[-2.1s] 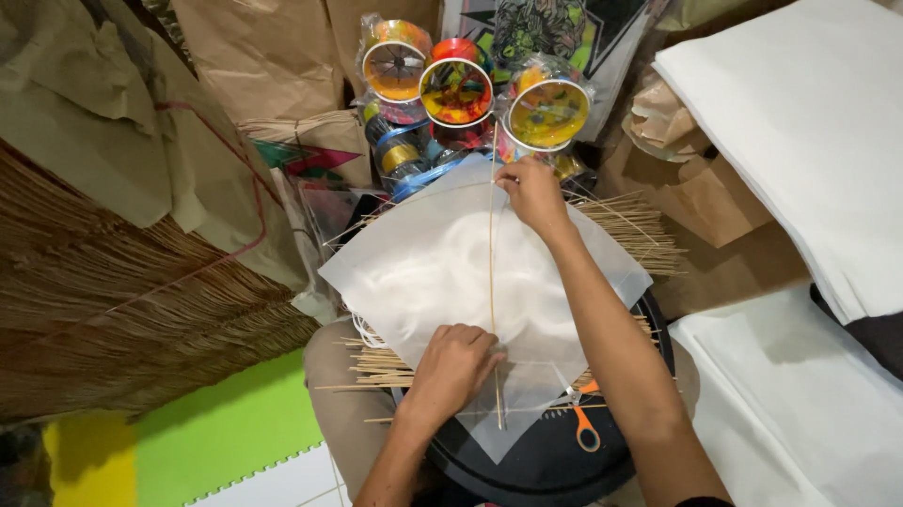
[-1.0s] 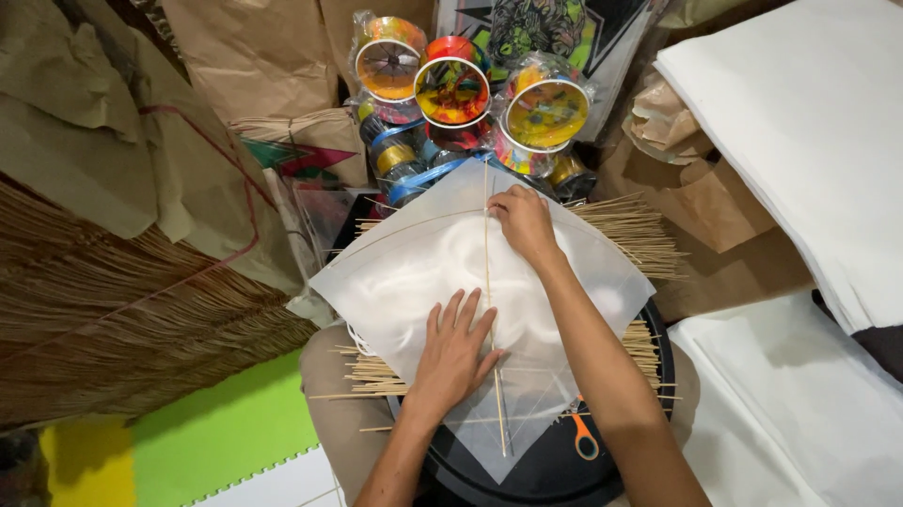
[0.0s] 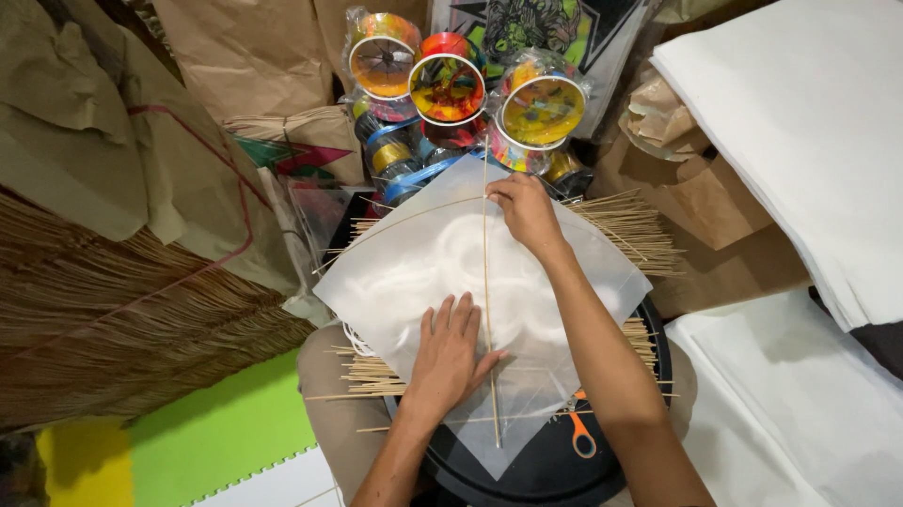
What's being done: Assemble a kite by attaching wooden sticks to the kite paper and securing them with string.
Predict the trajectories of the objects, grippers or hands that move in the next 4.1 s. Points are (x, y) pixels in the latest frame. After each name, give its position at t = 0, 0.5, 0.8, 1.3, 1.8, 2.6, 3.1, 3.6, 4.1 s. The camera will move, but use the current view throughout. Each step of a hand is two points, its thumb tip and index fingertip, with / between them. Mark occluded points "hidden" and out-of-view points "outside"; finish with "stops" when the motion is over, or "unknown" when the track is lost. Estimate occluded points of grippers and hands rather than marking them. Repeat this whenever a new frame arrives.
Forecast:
cross-shaped bamboo kite frame: (485, 268) (485, 274) (487, 278) (488, 286) (486, 287) (486, 292) stops
left hand: (506, 353)/(477, 311) (504, 353)/(476, 310) (501, 354)/(478, 314) (499, 346)/(479, 309) (503, 337)/(483, 299) (456, 292)/(429, 262) (464, 290)/(418, 257) stops
right hand: (491, 194)/(483, 190) (490, 198)/(482, 196) (491, 204)/(484, 204) (490, 211)/(484, 212) (488, 217)/(482, 216) stops

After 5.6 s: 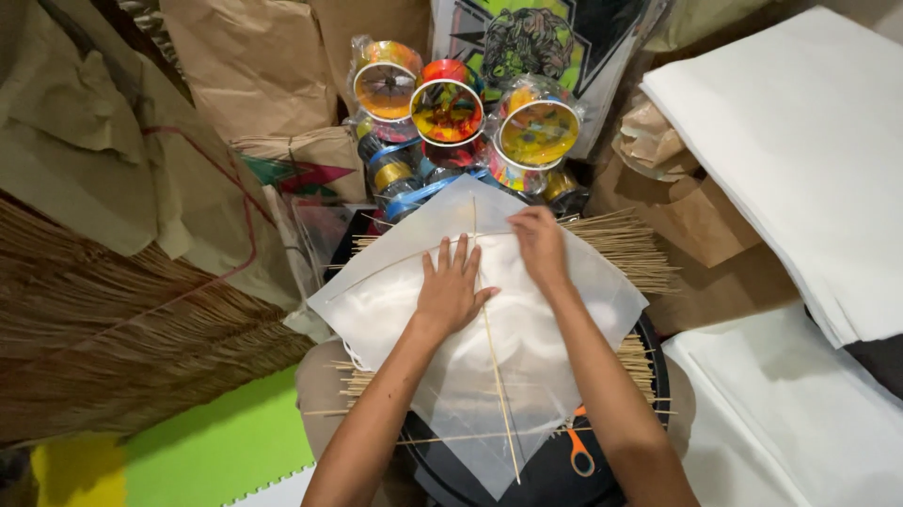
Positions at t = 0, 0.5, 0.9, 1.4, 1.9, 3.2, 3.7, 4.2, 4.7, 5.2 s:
left hand: (498, 286)/(477, 249) (503, 288)/(485, 249) (571, 300)/(563, 250) (577, 298)/(572, 250) (580, 249)/(583, 249) (457, 225)/(459, 221) (465, 245)/(467, 231) stops
right hand: (516, 226)/(507, 221) (593, 231)/(593, 233) (581, 243)/(581, 241) (596, 263)/(591, 257) (595, 260)/(593, 257) (487, 226)/(483, 224) (475, 241)/(469, 229) (473, 247)/(467, 235) (476, 252)/(469, 240) (475, 294)/(472, 270)

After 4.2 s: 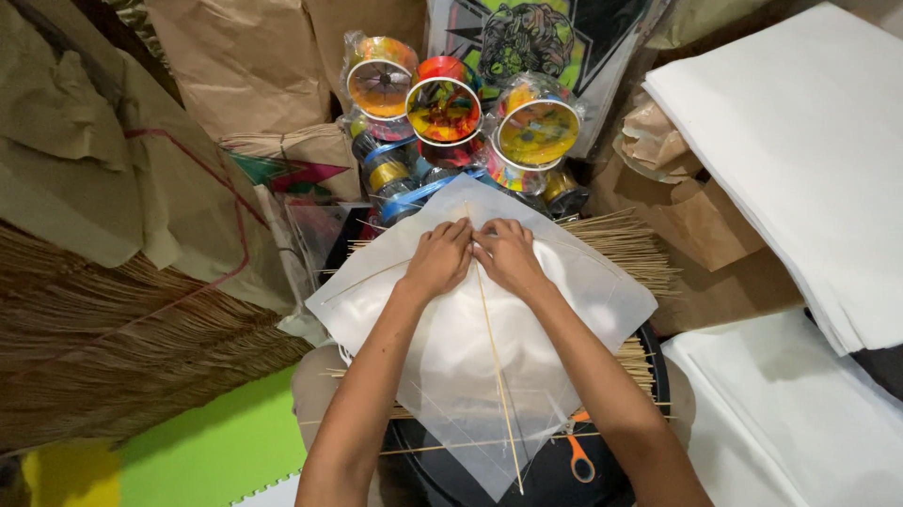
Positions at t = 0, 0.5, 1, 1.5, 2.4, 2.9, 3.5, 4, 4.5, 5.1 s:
translucent white diamond kite paper: (481, 320) (480, 321) (477, 318) (477, 318) (475, 317) (475, 295) stops
cross-shaped bamboo kite frame: (485, 310) (485, 309) (485, 310) (482, 306) (481, 302) (483, 289) stops
left hand: (471, 247)/(471, 230) (473, 246)/(471, 232) (471, 249)/(470, 230) (473, 247)/(470, 227) (483, 254)/(469, 215) (498, 379)/(501, 341) (500, 428)/(496, 379) (496, 428)/(497, 381) (496, 432)/(499, 396) (501, 433)/(503, 423)
right hand: (476, 251)/(469, 238) (479, 256)/(471, 244) (479, 300)/(476, 276) (486, 354)/(481, 319) (497, 393)/(502, 385) (497, 391)/(505, 388) (507, 418)/(503, 386) (509, 437)/(501, 397) (507, 438)/(506, 406) (509, 432)/(508, 416)

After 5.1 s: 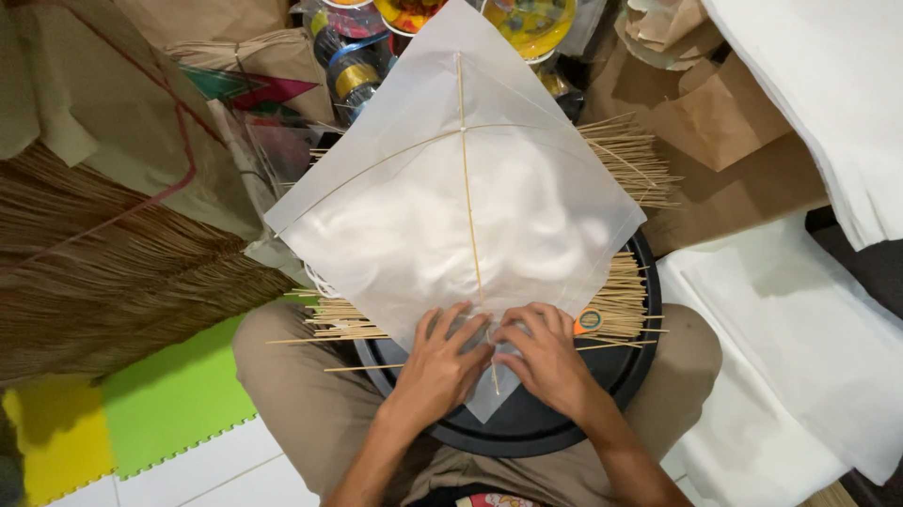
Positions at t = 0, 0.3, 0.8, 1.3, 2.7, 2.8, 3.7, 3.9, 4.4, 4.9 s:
translucent white diamond kite paper: (461, 215) (459, 231) (461, 237) (458, 235) (473, 243) (475, 245) (480, 252) stops
cross-shaped bamboo kite frame: (470, 211) (468, 221) (471, 224) (470, 222) (477, 238) (478, 242) (490, 250) stops
left hand: (487, 357)/(490, 347) (488, 366)/(488, 353) (491, 311)/(489, 287) (464, 234)/(466, 204) (473, 226)/(468, 197) (474, 228)/(469, 198) (467, 187)/(471, 173) (446, 160)/(445, 143) (446, 158)/(448, 137) (444, 157)/(449, 135)
right hand: (496, 358)/(495, 342) (503, 345)/(503, 338) (494, 301)/(491, 279) (482, 252)/(476, 222) (458, 135)/(449, 136) (453, 140)/(446, 141) (458, 138)/(452, 133) (455, 136)/(453, 131) (457, 141)/(453, 134) (455, 146)/(453, 137)

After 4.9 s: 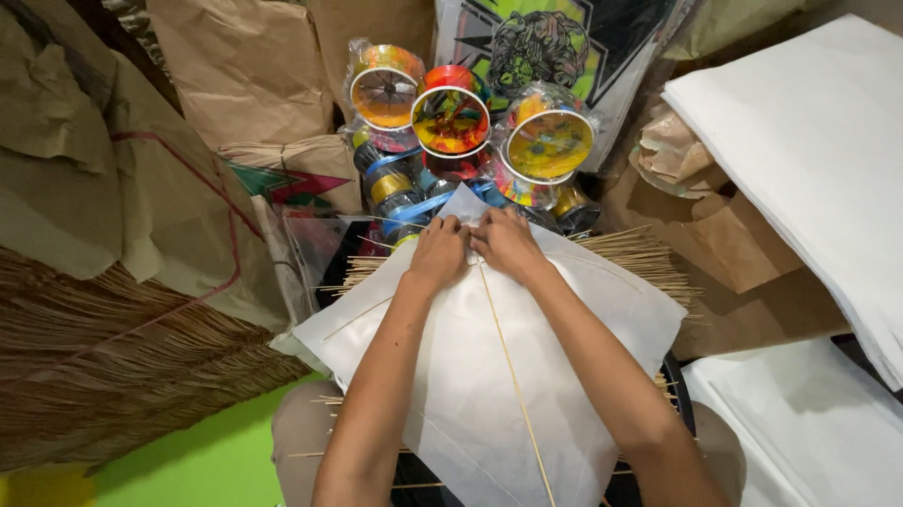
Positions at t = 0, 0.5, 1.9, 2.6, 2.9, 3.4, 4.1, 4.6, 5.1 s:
translucent white diamond kite paper: (492, 348) (492, 351) (491, 347) (489, 333) (484, 326) (482, 320) stops
cross-shaped bamboo kite frame: (504, 345) (505, 348) (504, 344) (500, 331) (495, 323) stops
left hand: (462, 255)/(467, 235) (462, 255)/(469, 233) (461, 258)/(469, 251) (455, 257)/(467, 255) (450, 254)/(467, 252) (446, 248)/(470, 241) stops
right hand: (473, 245)/(471, 236) (475, 249)/(474, 243) (475, 258)/(478, 255) (480, 254)/(477, 249) (481, 256)/(475, 247) (478, 254)/(474, 247) (478, 260)/(475, 251) stops

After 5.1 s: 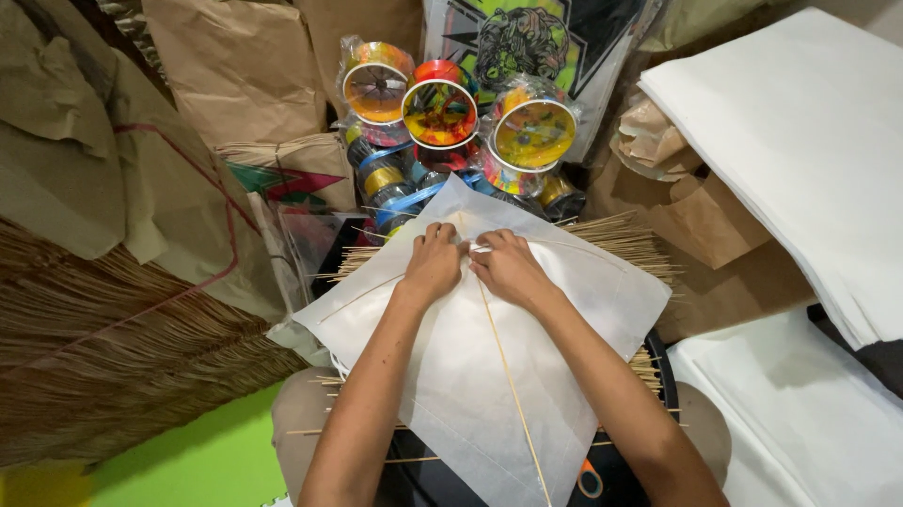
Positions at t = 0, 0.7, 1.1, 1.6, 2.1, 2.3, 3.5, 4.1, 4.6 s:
translucent white diamond kite paper: (483, 325) (481, 324) (479, 323) (480, 320) (478, 318) (478, 313) (470, 296) stops
cross-shaped bamboo kite frame: (492, 324) (489, 322) (485, 316) (485, 310) (482, 311) (482, 309) (478, 291) stops
left hand: (452, 254)/(469, 253) (454, 259)/(467, 253) (456, 270)/(472, 262) (463, 287)/(475, 277) (466, 302)/(478, 289) (464, 302)/(477, 291) (474, 318)/(486, 303) (485, 358)/(495, 346) (484, 377)/(495, 362)
right hand: (475, 268)/(472, 261) (477, 273)/(472, 262) (480, 283)/(477, 272) (482, 298)/(480, 284) (480, 316)/(481, 301) (481, 323)/(483, 309) (487, 353)/(490, 337) (490, 369)/(498, 362) (493, 385)/(498, 372)

